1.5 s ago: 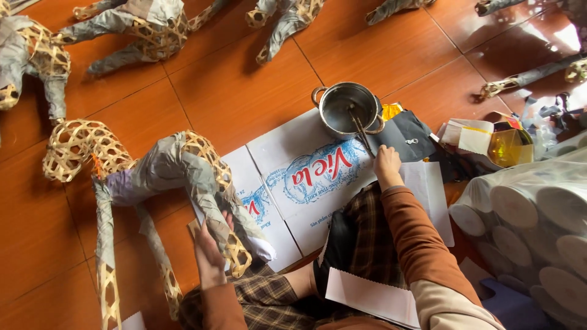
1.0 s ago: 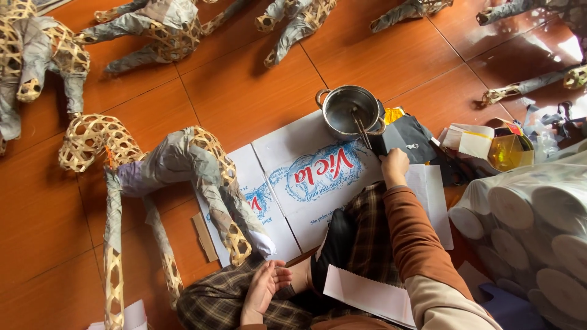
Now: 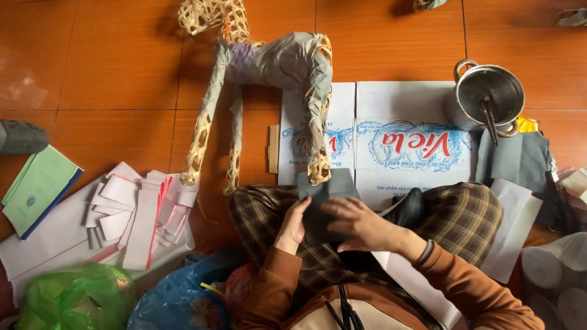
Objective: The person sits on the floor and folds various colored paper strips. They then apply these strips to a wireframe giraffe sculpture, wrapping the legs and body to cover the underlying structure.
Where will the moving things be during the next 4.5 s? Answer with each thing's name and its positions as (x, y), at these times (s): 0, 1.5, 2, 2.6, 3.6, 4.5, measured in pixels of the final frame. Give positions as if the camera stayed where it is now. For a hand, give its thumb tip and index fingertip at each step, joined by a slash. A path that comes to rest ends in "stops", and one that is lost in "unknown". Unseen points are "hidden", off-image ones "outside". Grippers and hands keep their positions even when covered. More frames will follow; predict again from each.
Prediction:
dark grey paper sheet: (327, 204) (298, 171) (312, 169) (319, 178) (323, 176) (309, 181)
left hand: (310, 194)/(311, 192) (319, 178)/(306, 169) (317, 155)/(304, 155) (323, 154)/(309, 147) (331, 163)/(317, 154) (322, 155)/(318, 154)
right hand: (335, 244)/(330, 225) (320, 159)/(324, 161) (313, 155)/(320, 155) (309, 159)/(311, 156) (320, 167)/(326, 175) (317, 165)/(312, 160)

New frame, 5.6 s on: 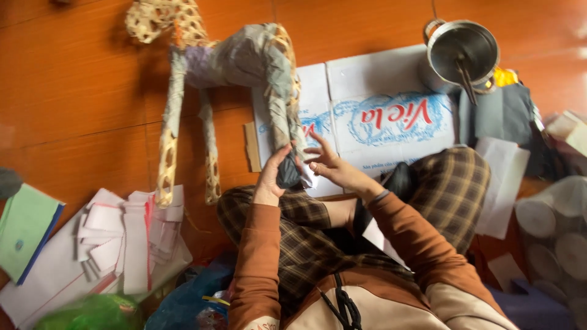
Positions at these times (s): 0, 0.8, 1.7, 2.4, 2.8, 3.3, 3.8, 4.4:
woven bamboo animal frame partly covered in grey paper: (231, 60) (250, 57) (252, 54) (254, 55) (248, 57) (253, 58) stops
dark grey paper sheet: (289, 171) (293, 177) (301, 181) (307, 178) (310, 173) (309, 187) stops
red paper strip with white back: (381, 240) (422, 253) (499, 74) (460, 78) (407, 152) (380, 168) (357, 167) (371, 163)
left hand: (289, 146)/(296, 145) (294, 154)/(300, 145) (302, 157)/(307, 147) (307, 154)/(312, 149) (305, 149)/(308, 150) (272, 187)/(279, 176) (299, 180)/(296, 178) (301, 182)/(296, 177)
right hand: (310, 169)/(311, 133) (406, 207)/(402, 191) (459, 34)/(460, 40) (437, 49)/(426, 45) (355, 136)/(333, 117) (303, 182)/(288, 170) (353, 121)/(340, 102) (423, 101)/(423, 67)

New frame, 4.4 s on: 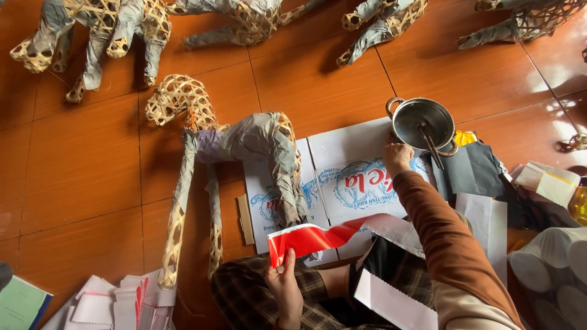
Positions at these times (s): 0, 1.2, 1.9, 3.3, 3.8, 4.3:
red paper strip with white back: (353, 227) (350, 228) (361, 214) (366, 210) (367, 213) (370, 221)
left hand: (291, 249)/(286, 244) (290, 247)/(284, 240) (281, 238)/(283, 237) (307, 231)/(293, 228) (307, 230)/(294, 225) (284, 224)/(290, 220)
right hand: (398, 159)/(392, 131) (400, 163)/(408, 146) (313, 224)/(319, 214) (329, 204)/(336, 199) (311, 238)/(308, 208) (285, 221)/(298, 198)

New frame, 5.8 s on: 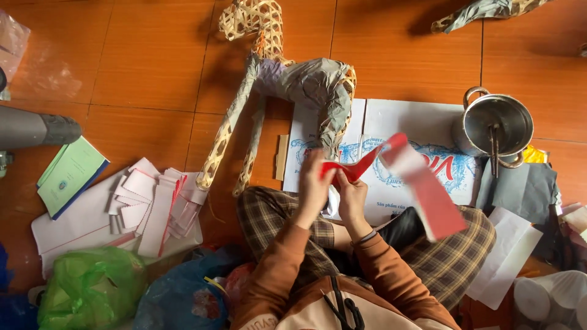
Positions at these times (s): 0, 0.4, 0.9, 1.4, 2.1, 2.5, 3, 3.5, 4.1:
red paper strip with white back: (390, 149) (360, 166) (353, 170) (318, 185) (369, 147) (357, 161) (363, 158) (326, 184) (307, 158)
left hand: (348, 170)/(332, 157) (341, 180)/(321, 164) (336, 179)/(321, 164) (331, 189)/(299, 159) (372, 167)/(372, 131) (337, 172)/(318, 157) (337, 175)/(319, 158) (335, 166)/(320, 153) (274, 134)/(241, 121)
right hand: (339, 175)/(336, 179) (340, 169)/(341, 167) (308, 169)/(318, 170) (310, 169)/(314, 165) (337, 170)/(348, 174) (347, 162)/(346, 164) (389, 165)/(390, 160) (319, 153)/(322, 156) (316, 150)/(321, 150)

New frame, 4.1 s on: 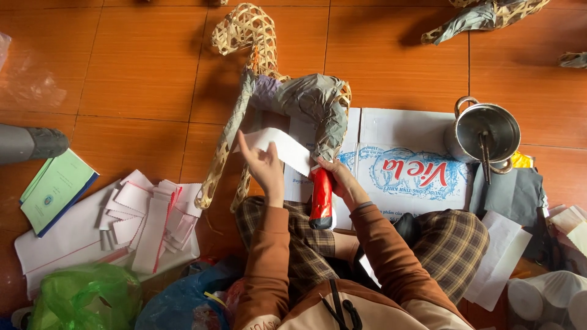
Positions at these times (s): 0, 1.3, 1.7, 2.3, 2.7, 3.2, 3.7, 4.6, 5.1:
red paper strip with white back: (307, 167) (351, 157) (350, 159) (326, 178) (325, 174) (333, 171) stops
thin glue brush stick: (485, 159) (485, 159) (485, 159) (485, 159) (485, 159) (485, 159) (485, 159) (453, 145) (378, 135)
left hand: (274, 143)/(241, 131) (341, 161)/(322, 149) (342, 167)/(322, 152) (344, 164)/(322, 146) (335, 171)/(306, 155) (307, 134)/(309, 136) (318, 127)/(318, 125) (323, 129)/(313, 116) (313, 126)/(317, 124)
right hand: (316, 158)/(320, 157) (343, 157)/(344, 160) (400, 149)/(401, 154) (310, 142)/(352, 122) (313, 132)/(338, 124) (325, 130)/(350, 122) (397, 164)/(404, 149) (442, 167)/(445, 163) (395, 163)/(391, 151)

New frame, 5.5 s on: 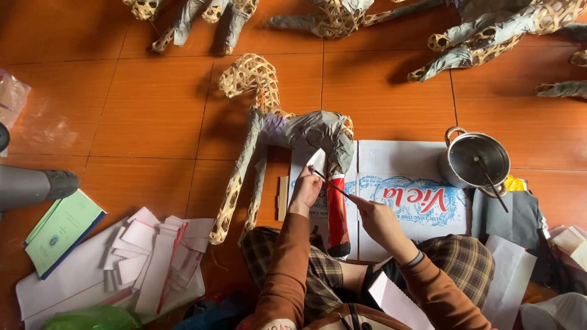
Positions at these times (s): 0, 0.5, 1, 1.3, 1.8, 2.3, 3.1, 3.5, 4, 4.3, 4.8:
thin glue brush stick: (332, 184) (339, 184) (465, 160) (487, 187) stops
left hand: (319, 181)/(316, 164) (321, 182)/(319, 160) (322, 158)/(314, 142) (306, 152)/(317, 140) (297, 153)/(316, 141) (347, 178)/(322, 168) (339, 184)/(327, 177) (339, 184)/(332, 179) (336, 187)/(329, 182) (349, 208)/(332, 192) (342, 218)/(336, 204)
right hand: (362, 206)/(349, 197) (371, 208)/(356, 196) (473, 186)/(468, 173) (420, 169)/(420, 163) (334, 163)/(340, 162) (335, 158)/(340, 161) (341, 154)/(362, 145) (324, 151)/(352, 126) (342, 143)/(360, 130) (339, 160)/(358, 148) (342, 158)/(356, 151)

